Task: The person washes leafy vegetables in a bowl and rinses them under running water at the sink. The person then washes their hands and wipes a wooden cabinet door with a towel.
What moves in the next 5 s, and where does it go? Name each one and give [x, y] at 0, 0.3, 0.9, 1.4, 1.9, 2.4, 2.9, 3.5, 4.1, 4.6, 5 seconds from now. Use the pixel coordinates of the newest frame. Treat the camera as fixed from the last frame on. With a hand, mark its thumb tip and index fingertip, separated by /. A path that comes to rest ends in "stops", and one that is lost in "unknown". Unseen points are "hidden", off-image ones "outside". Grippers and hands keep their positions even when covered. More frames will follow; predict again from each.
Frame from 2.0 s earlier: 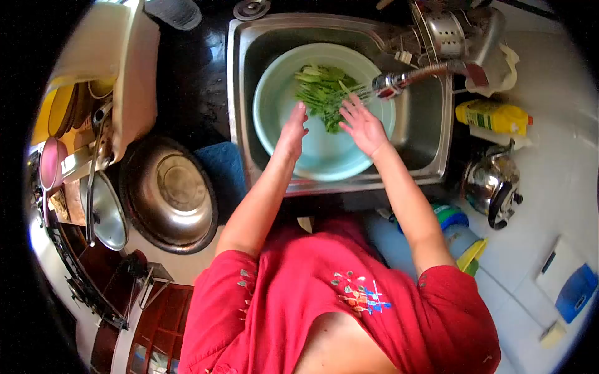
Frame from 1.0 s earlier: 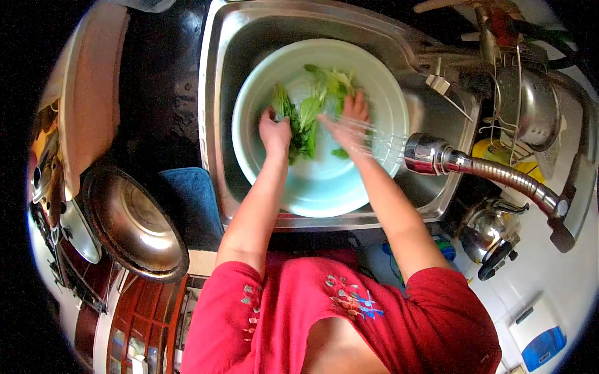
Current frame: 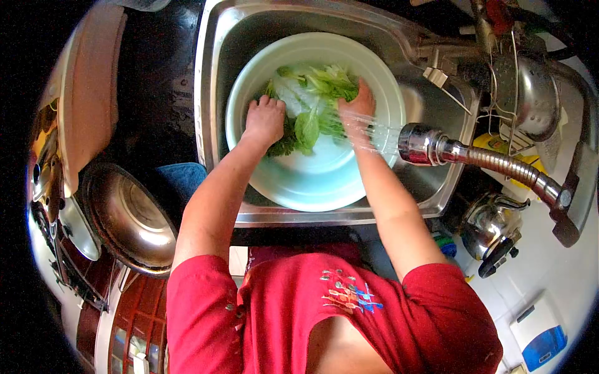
bunch of broad leafy greens with pale stems: [320, 103] [312, 113] [317, 102] [318, 119] [320, 118] [317, 111] [317, 112] [332, 117] [313, 110] [313, 106] [325, 129]
left hand: [274, 122]/[277, 109] [292, 99]/[292, 84] [288, 125]/[286, 119] [307, 83]/[294, 67] [321, 77]/[317, 75] [271, 44]/[274, 34] [297, 87]/[284, 77] [298, 86]/[301, 93] [305, 96]/[304, 92] [324, 97]/[317, 91] [327, 119]/[330, 105]
right hand: [336, 98]/[363, 78] [315, 116]/[336, 85] [337, 111]/[350, 88] [327, 81]/[335, 77] [337, 78]/[337, 75] [370, 67]/[371, 62] [328, 89]/[351, 67] [352, 110]/[353, 94] [319, 110]/[327, 86] [312, 120]/[323, 96] [369, 120]/[368, 108]

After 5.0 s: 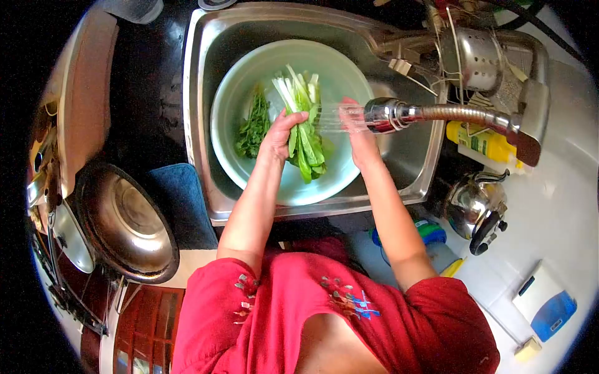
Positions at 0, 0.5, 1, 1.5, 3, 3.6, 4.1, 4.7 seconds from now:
bunch of broad leafy greens with pale stems: [303, 123] [313, 135] [302, 143] [273, 144] [324, 123] [326, 128] [328, 128] [332, 126]
left hand: [304, 115]/[307, 103] [321, 124]/[322, 112] [302, 126]/[314, 130] [266, 122]/[279, 120] [325, 112]/[329, 105] [337, 121]/[328, 94] [306, 126]/[303, 111] [283, 119]/[292, 114]
right hand: [342, 112]/[341, 102] [313, 126]/[320, 109] [345, 101]/[333, 101] [292, 103]/[295, 89] [347, 88]/[345, 89] [324, 99]/[321, 87] [327, 108]/[324, 98] [361, 99]/[354, 79]

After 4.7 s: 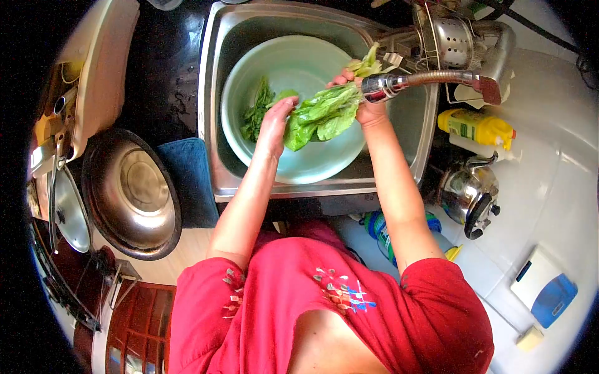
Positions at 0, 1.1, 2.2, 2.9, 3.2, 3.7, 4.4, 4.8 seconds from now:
bunch of broad leafy greens with pale stems: [333, 105] [360, 130] [330, 102] [331, 105] [327, 117] [329, 111] [226, 137] [130, 181]
left hand: [289, 101]/[296, 99] [328, 119]/[334, 111] [295, 85]/[299, 77] [345, 129]/[315, 78] [338, 151]/[311, 87] [337, 130]/[316, 82] [225, 179]/[194, 88] [130, 207]/[115, 175]
right hand: [359, 80]/[353, 65] [389, 89]/[376, 97] [325, 89]/[331, 73] [327, 93]/[328, 79] [324, 104]/[325, 91] [318, 96]/[321, 81] [196, 152]/[199, 89] [118, 199]/[123, 174]

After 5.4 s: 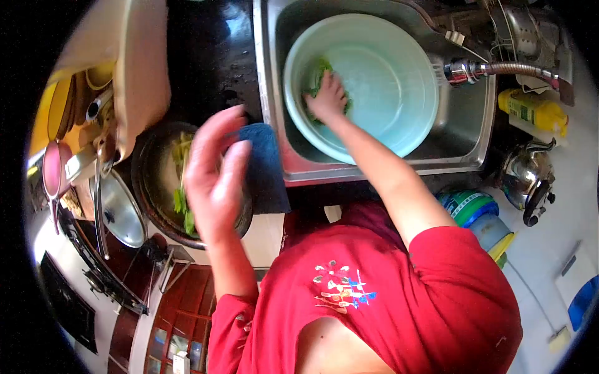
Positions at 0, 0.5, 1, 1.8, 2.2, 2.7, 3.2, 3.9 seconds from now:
bunch of dark green cilantro: [323, 86] [346, 69] [338, 64] [367, 68] [354, 53] [348, 58] [348, 56] [343, 49]
left hand: [243, 143]/[233, 113] [338, 83]/[338, 81] [316, 74]/[321, 77] [308, 85]/[318, 86] [309, 80]/[319, 80] [319, 82]/[322, 82] [321, 87]/[325, 86] [324, 90]/[325, 90]
right hand: [309, 95]/[329, 72] [356, 89]/[353, 77] [356, 86]/[350, 73] [337, 89]/[336, 82] [394, 47]/[395, 43] [368, 73]/[375, 69] [373, 72]/[375, 66] [368, 81]/[371, 77]

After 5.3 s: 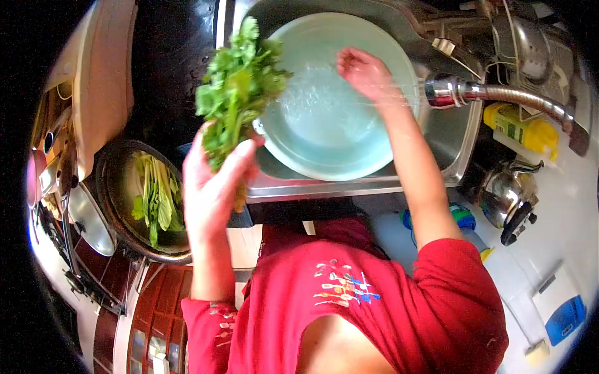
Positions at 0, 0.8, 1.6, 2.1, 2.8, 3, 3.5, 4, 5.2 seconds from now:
bunch of dark green cilantro: [239, 98] [145, 194] [164, 196] stops
left hand: [249, 142]/[241, 118] [143, 239]/[127, 225] [206, 174]/[217, 144] [441, 91]/[436, 60] [401, 67]/[388, 50] [424, 56]/[416, 41] [433, 85]/[435, 70] [423, 39]/[445, 38] [411, 80]/[408, 56]
right hand: [355, 48]/[347, 50] [400, 90]/[403, 89] [403, 82]/[391, 72] [441, 66]/[420, 48] [432, 59]/[408, 60] [415, 66]/[387, 58] [448, 68]/[413, 53] [469, 82]/[415, 49] [395, 38]/[387, 51]

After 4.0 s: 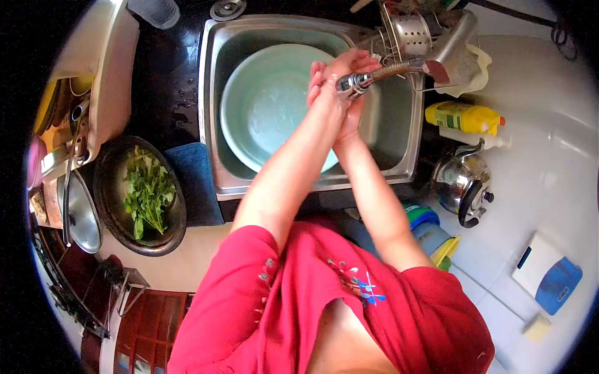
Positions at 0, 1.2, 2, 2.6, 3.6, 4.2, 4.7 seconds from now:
left hand: [339, 54]/[360, 50] [325, 83]/[327, 68] [262, 125]/[261, 108] [238, 152]/[234, 140] [238, 157]/[238, 147] [241, 152]/[240, 143] [243, 147]/[241, 138]
right hand: [377, 77]/[330, 62] [325, 58]/[321, 69] [317, 109]/[315, 99] [395, 89]/[396, 88] [404, 75]/[405, 79] [404, 74]/[403, 81] [406, 69]/[408, 73]

